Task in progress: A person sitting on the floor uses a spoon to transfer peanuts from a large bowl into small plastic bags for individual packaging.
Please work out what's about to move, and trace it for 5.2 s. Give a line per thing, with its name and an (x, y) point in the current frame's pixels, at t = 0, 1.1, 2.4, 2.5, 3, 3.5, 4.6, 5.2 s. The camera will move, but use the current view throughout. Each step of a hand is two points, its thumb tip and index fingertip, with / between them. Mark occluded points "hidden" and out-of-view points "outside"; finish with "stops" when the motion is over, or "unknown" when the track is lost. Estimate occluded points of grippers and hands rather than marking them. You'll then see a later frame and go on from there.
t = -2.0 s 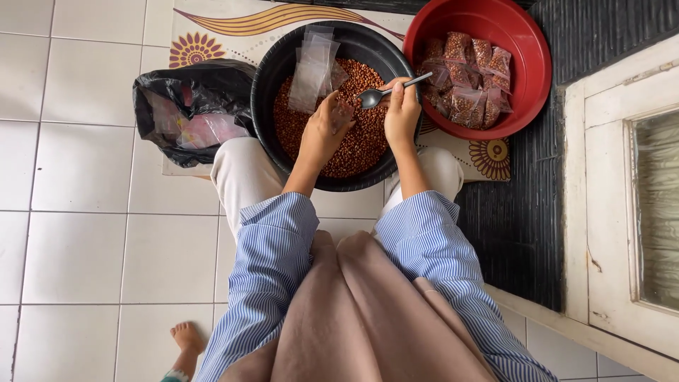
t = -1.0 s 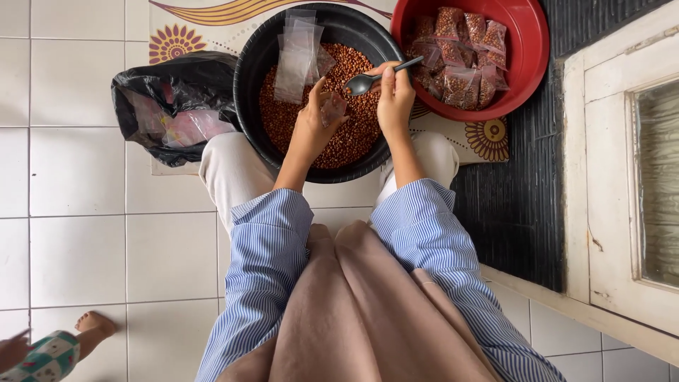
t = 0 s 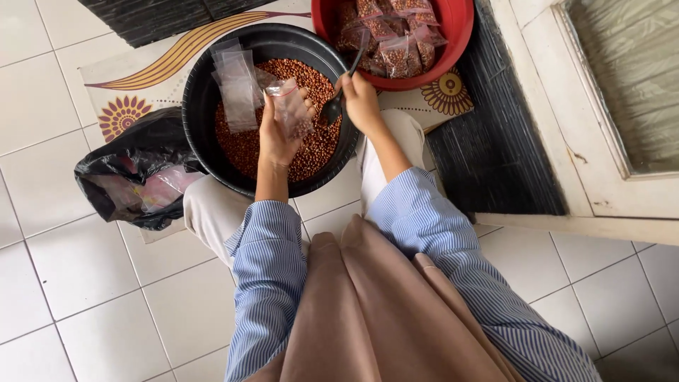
black spoon: (345, 83) (322, 86) (338, 70) (341, 62) (332, 72) (359, 64) (494, 91) (309, 90)
small clear zip bag: (290, 107) (306, 121) (296, 109) (298, 111) (305, 117) (326, 138) (419, 149) (289, 120)
left hand: (263, 96)/(293, 82) (289, 104)/(321, 101) (279, 96)/(305, 87) (282, 102)/(310, 94) (293, 108)/(319, 105) (316, 129)/(344, 128) (421, 132)/(445, 141) (277, 104)/(294, 105)
right hand: (348, 74)/(338, 88) (320, 90)/(324, 99) (345, 54)/(336, 67) (353, 45)/(341, 55) (336, 70)/(326, 67) (362, 50)/(355, 64) (503, 78)/(496, 79) (317, 100)/(308, 75)

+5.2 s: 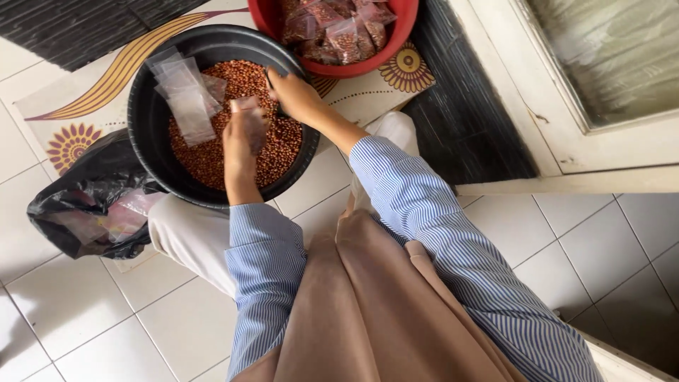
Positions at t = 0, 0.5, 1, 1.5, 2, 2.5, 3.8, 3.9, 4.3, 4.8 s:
black spoon: (269, 85) (296, 60) (355, 45) (323, 36) (274, 90) (301, 45) (272, 81) (273, 75) (304, 48) (344, 70)
small clear zip bag: (250, 120) (289, 127) (341, 110) (266, 116) (247, 115) (283, 124) (265, 122) (267, 123) (282, 118) (343, 124)
left hand: (233, 105)/(254, 103) (275, 112)/(304, 112) (322, 90)/(357, 82) (246, 107)/(275, 96) (226, 107)/(255, 98) (267, 109)/(298, 102) (288, 122)/(269, 125) (289, 123)/(273, 125) (306, 118)/(293, 121) (367, 118)/(367, 109)
right hand: (280, 94)/(265, 69) (297, 52)/(294, 54) (353, 38)/(350, 39) (326, 26)/(323, 26) (286, 90)/(274, 95) (302, 31)/(299, 35) (279, 83)/(273, 78) (273, 69)/(268, 69) (304, 32)/(303, 34) (345, 68)/(341, 70)

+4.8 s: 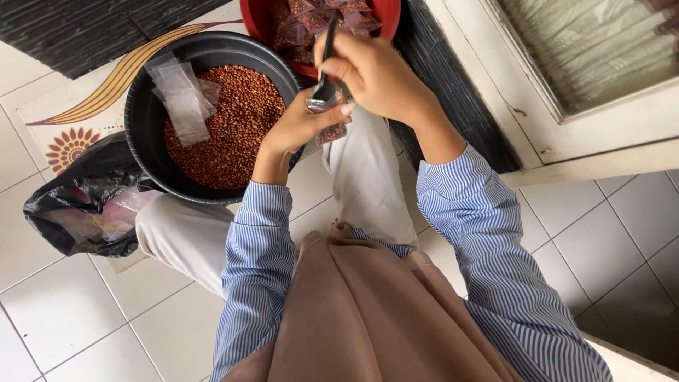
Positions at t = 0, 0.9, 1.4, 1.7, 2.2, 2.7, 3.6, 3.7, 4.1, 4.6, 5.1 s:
black spoon: (326, 64) (355, 93) (320, 72) (259, 59) (267, 78) (261, 49) (271, 82) (277, 81) (288, 58) (408, 59) (442, 83)
small clear zip bag: (329, 119) (350, 131) (308, 126) (231, 123) (226, 115) (247, 126) (244, 132) (248, 131) (271, 116) (376, 110) (413, 121)
left hand: (351, 112)/(351, 106) (375, 121)/(380, 119) (291, 113)/(325, 111) (204, 113)/(240, 98) (202, 105)/(232, 91) (231, 113)/(262, 109) (266, 128)/(256, 129) (268, 130)/(259, 126) (294, 113)/(281, 108) (404, 106)/(396, 102) (443, 124)/(433, 98)
right hand: (326, 62)/(322, 64) (353, 102)/(352, 103) (315, 73)/(311, 79) (261, 50)/(259, 53) (266, 67)/(266, 75) (265, 27)/(261, 36) (272, 74)/(267, 86) (278, 68)/(273, 80) (288, 45)/(284, 59) (419, 50)/(401, 57) (441, 87)/(425, 92)

